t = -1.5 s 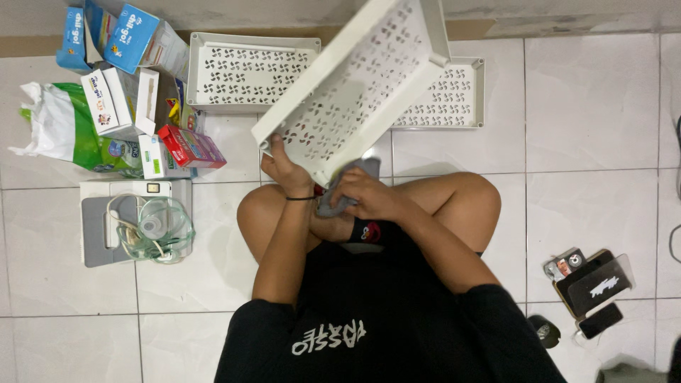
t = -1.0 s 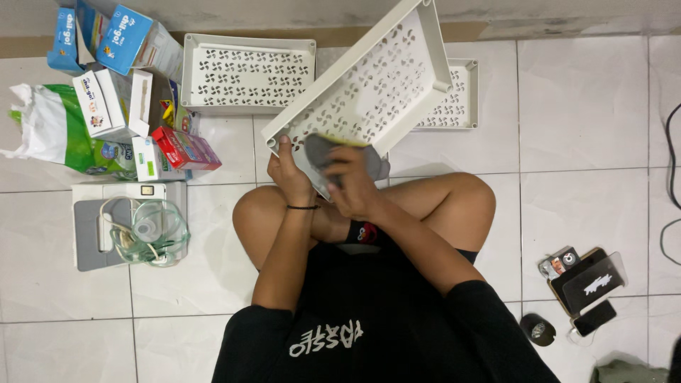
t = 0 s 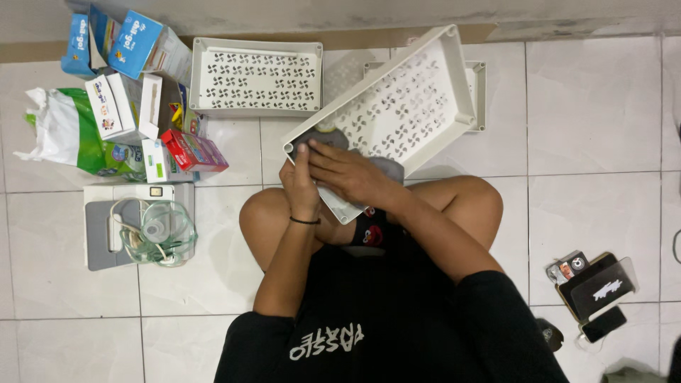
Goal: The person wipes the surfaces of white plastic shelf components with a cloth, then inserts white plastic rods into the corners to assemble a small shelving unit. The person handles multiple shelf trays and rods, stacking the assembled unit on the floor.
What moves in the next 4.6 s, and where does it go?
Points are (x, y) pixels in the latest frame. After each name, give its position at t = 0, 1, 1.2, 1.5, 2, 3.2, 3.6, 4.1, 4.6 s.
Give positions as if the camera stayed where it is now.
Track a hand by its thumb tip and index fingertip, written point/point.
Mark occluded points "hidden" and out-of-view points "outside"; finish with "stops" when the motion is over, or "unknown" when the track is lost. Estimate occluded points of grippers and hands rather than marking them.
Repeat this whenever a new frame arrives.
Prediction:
white perforated plastic shelf tray: (381, 117) (380, 126) (367, 133) (365, 125) (371, 129) (356, 130) (362, 121) (369, 155) (379, 134)
gray and yellow cloth: (346, 156) (339, 139) (414, 94) (360, 123) (402, 97) (378, 147) (361, 188) (422, 178) (423, 171)
left hand: (300, 149)/(312, 144) (300, 148)/(310, 144) (299, 153)/(307, 147) (294, 153)/(303, 145) (295, 156)/(303, 145) (303, 162)/(300, 149) (310, 156)/(305, 147) (360, 201)/(370, 193) (305, 181)/(312, 156)
right hand: (321, 182)/(306, 166) (340, 151)/(326, 126) (404, 93)/(411, 63) (342, 145)/(342, 110) (388, 98)/(397, 67) (374, 150)/(386, 149) (379, 175)/(365, 173) (429, 157)/(408, 153) (416, 165)/(406, 144)

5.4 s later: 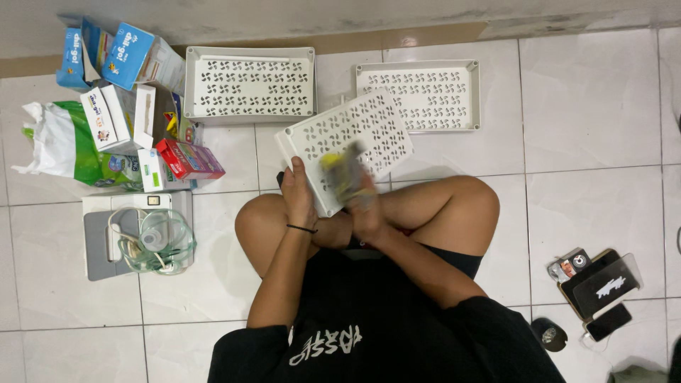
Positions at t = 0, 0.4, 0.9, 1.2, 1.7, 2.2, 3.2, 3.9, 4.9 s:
white perforated plastic shelf tray: (345, 149) (348, 152) (348, 148) (331, 173) (345, 173) (353, 168) (355, 164) (351, 166) (343, 163)
gray and yellow cloth: (344, 172) (368, 143) (331, 178) (344, 165) (355, 171) (401, 140) (405, 121) (392, 121) (401, 145)
left hand: (294, 161)/(306, 159) (298, 159)/(310, 160) (295, 158)/(307, 154) (276, 178)/(293, 173) (296, 172)/(309, 172) (306, 165)/(318, 168) (309, 153)/(316, 158) (306, 153)/(313, 159) (298, 151)/(307, 157)
right hand: (354, 200)/(356, 171) (376, 160)/(384, 136) (336, 205)/(332, 193) (344, 191)/(347, 175) (350, 198)/(353, 184) (397, 152)/(404, 139) (405, 133)/(406, 131) (395, 139)/(394, 125) (396, 158)/(397, 145)

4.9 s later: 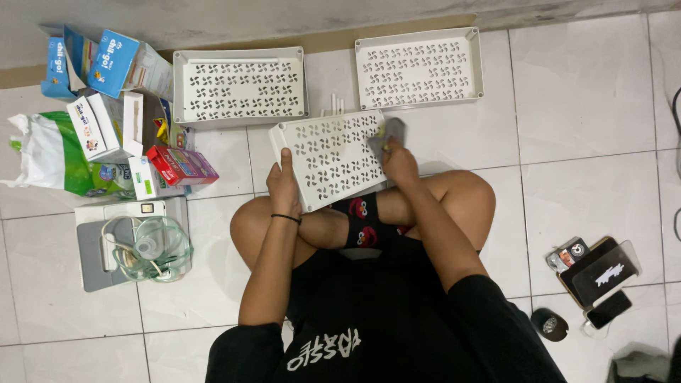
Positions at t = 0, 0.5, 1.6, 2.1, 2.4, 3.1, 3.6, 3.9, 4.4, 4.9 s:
white perforated plastic shelf tray: (331, 160) (332, 230) (320, 158) (318, 160) (318, 161) (323, 158) (322, 163) (329, 162) (329, 164) (317, 156)
gray and yellow cloth: (388, 138) (337, 227) (335, 149) (319, 162) (345, 159) (295, 184) (377, 149) (304, 149) (382, 122) (399, 149)
left hand: (284, 150)/(294, 156) (283, 226)/(291, 223) (275, 143)/(289, 148) (271, 148)/(284, 156) (267, 150)/(281, 154) (267, 156)/(284, 162) (271, 156)/(288, 160) (274, 156)/(288, 162) (280, 159)/(290, 163) (293, 196)/(277, 183)
right hand: (384, 152)/(384, 139) (334, 249)/(335, 232) (338, 163)/(338, 152) (327, 187)/(320, 181) (351, 182)/(344, 173) (308, 212)/(297, 204) (373, 164)/(367, 157) (312, 175)/(300, 165) (377, 133)/(376, 127) (397, 141)/(404, 142)

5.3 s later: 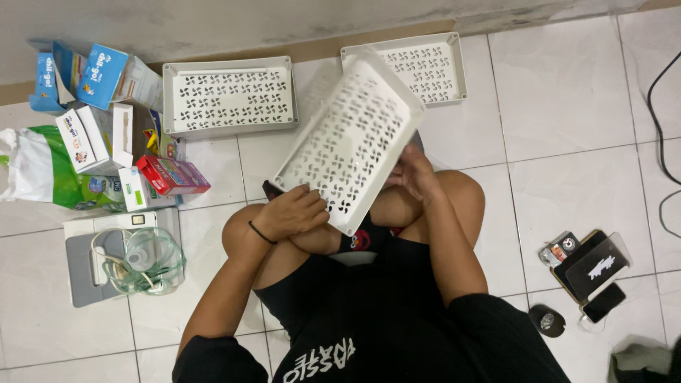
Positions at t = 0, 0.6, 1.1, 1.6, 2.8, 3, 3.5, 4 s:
white perforated plastic shelf tray: (349, 144) (421, 72) (409, 63) stops
gray and yellow cloth: (414, 147) (414, 147) (414, 147) (414, 147) (391, 150) (376, 144) (376, 160) (353, 168)
bunch of white plastic rods: (310, 117) (310, 117) (310, 117) (298, 127) (307, 135) (312, 148) (361, 176) (353, 172)
left hand: (320, 214)/(318, 213) (293, 160)/(294, 153) (307, 160)/(296, 153) (319, 157)/(311, 153) (331, 153)/(333, 147) (329, 162)/(333, 161) (354, 195)/(355, 201) (351, 189)/(347, 185)
right hand: (408, 148)/(393, 140) (443, 102)/(444, 98) (437, 91)/(446, 97) (329, 169)/(342, 151) (390, 163)/(401, 154) (391, 144)/(386, 144) (387, 156)/(377, 150) (368, 163)/(361, 169)

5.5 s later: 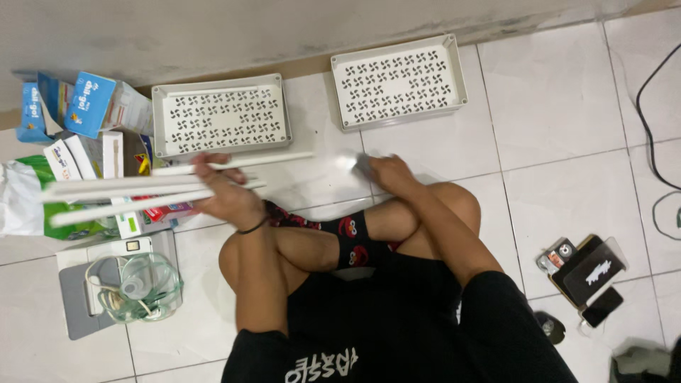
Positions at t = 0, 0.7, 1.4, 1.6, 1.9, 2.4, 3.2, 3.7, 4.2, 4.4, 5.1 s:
white perforated plastic shelf tray: (398, 82) (419, 83) (486, 106) (484, 102) (480, 104) (482, 106) (523, 134) (526, 140) stops
white perforated plastic shelf tray: hidden (404, 83) (404, 83) (404, 83) (404, 83) (404, 83) (404, 83) (404, 83) (404, 83) (413, 85) (353, 117)
gray and yellow cloth: (364, 167) (390, 168) stops
bunch of white plastic rods: (165, 188) (312, 96) (354, 104) (370, 111) (358, 110) (359, 112) (292, 127) (343, 158) (381, 154) (399, 140) (351, 153)
white plastic rod: hidden hidden hidden hidden hidden hidden (358, 111) (358, 111) (358, 111) (358, 116) (291, 147)
white plastic rod: hidden hidden hidden hidden hidden hidden hidden hidden (411, 153) (472, 147) (457, 135)
left hand: (198, 162)/(209, 154) (326, 110)/(323, 103) (349, 114)/(345, 100) (358, 120)/(360, 105) (348, 120)/(351, 104) (351, 123)/(354, 107) (315, 150)/(318, 147) (352, 174)/(358, 169) (374, 173)/(373, 170) (370, 148)/(382, 129) (331, 166)/(340, 147)
right hand: (366, 172)/(364, 163) (403, 127)/(392, 122) (455, 136)/(448, 130) (454, 138)/(444, 129) (451, 136)/(444, 129) (455, 138)/(448, 131) (487, 156)/(479, 150) (458, 154)/(465, 144) (428, 145)/(427, 140) (497, 148)/(497, 148) (475, 135)/(490, 127)

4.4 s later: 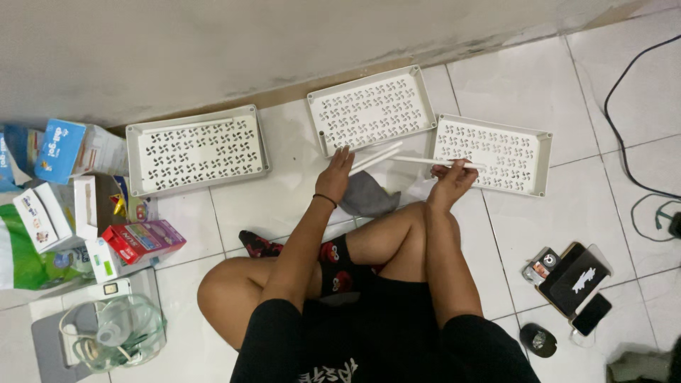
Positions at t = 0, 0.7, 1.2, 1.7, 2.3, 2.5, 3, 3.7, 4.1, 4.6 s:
white perforated plastic shelf tray: (371, 111) (320, 145) stops
bunch of white plastic rods: (367, 162) (323, 179) (328, 176) (332, 174) (332, 176) (333, 176) (337, 166) (351, 202) (335, 202) (325, 171)
white plastic rod: (323, 144) (261, 181) (266, 183) stops
white plastic rod: (436, 162) (419, 152) (407, 150) (405, 155) (396, 157) (397, 155) (400, 147) stops
white plastic rod: hidden hidden hidden hidden hidden hidden hidden (363, 202) (363, 190) (396, 79)
left hand: (341, 172)/(350, 153) (305, 193)/(312, 174) (316, 182)/(317, 181) (318, 182)/(320, 182) (318, 184)/(320, 184) (319, 184)/(321, 183) (339, 189)/(345, 191) (351, 228)/(357, 224) (337, 221)/(340, 217) (315, 192)/(310, 177)
right hand: (458, 161)/(458, 160) (434, 152)/(447, 143) (415, 150)/(431, 134) (412, 152)/(423, 137) (401, 151)/(404, 141) (403, 149)/(406, 138) (402, 169)/(420, 155) (367, 199)/(364, 188) (378, 176)/(380, 162) (414, 67)/(418, 56)

